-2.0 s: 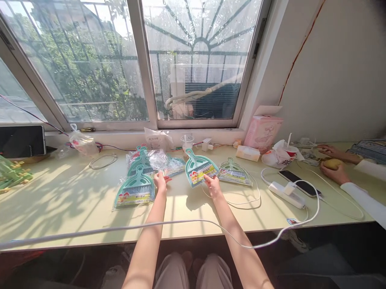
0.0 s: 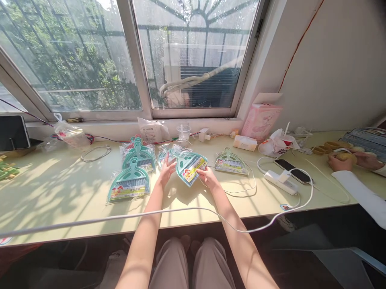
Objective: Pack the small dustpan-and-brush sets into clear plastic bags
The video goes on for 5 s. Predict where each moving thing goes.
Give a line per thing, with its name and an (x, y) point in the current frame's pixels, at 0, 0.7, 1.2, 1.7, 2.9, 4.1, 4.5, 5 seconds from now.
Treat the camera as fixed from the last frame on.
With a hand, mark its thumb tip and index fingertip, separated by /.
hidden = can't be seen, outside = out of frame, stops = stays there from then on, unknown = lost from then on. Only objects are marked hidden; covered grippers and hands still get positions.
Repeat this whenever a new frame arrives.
teal dustpan-and-brush set: (190, 166) (192, 161) (177, 179) (193, 159) (196, 161) (203, 158) (202, 158) (207, 158)
left hand: (178, 162)/(169, 152) (179, 166)/(187, 163) unknown
right hand: (194, 170)/(200, 165) (197, 168)/(201, 164) (186, 181)/(185, 174) (195, 167)/(200, 164) (203, 163)/(205, 165) (210, 161)/(208, 164) (210, 160)/(208, 162) (215, 161)/(212, 162)

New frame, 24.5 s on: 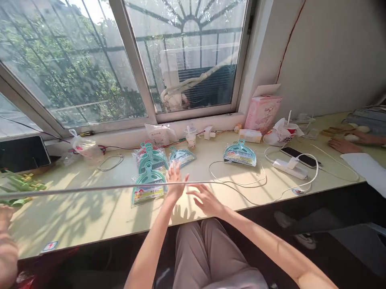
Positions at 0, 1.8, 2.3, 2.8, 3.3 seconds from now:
teal dustpan-and-brush set: (181, 157) (184, 157) (189, 160) (189, 161) (189, 156)
left hand: (186, 174)/(181, 164) (178, 162)/(179, 164) (148, 160)/(150, 156) (182, 159)/(182, 159) (176, 158)/(176, 157)
right hand: (194, 192)/(184, 190) (191, 162)/(193, 164) (197, 162)/(199, 161) stops

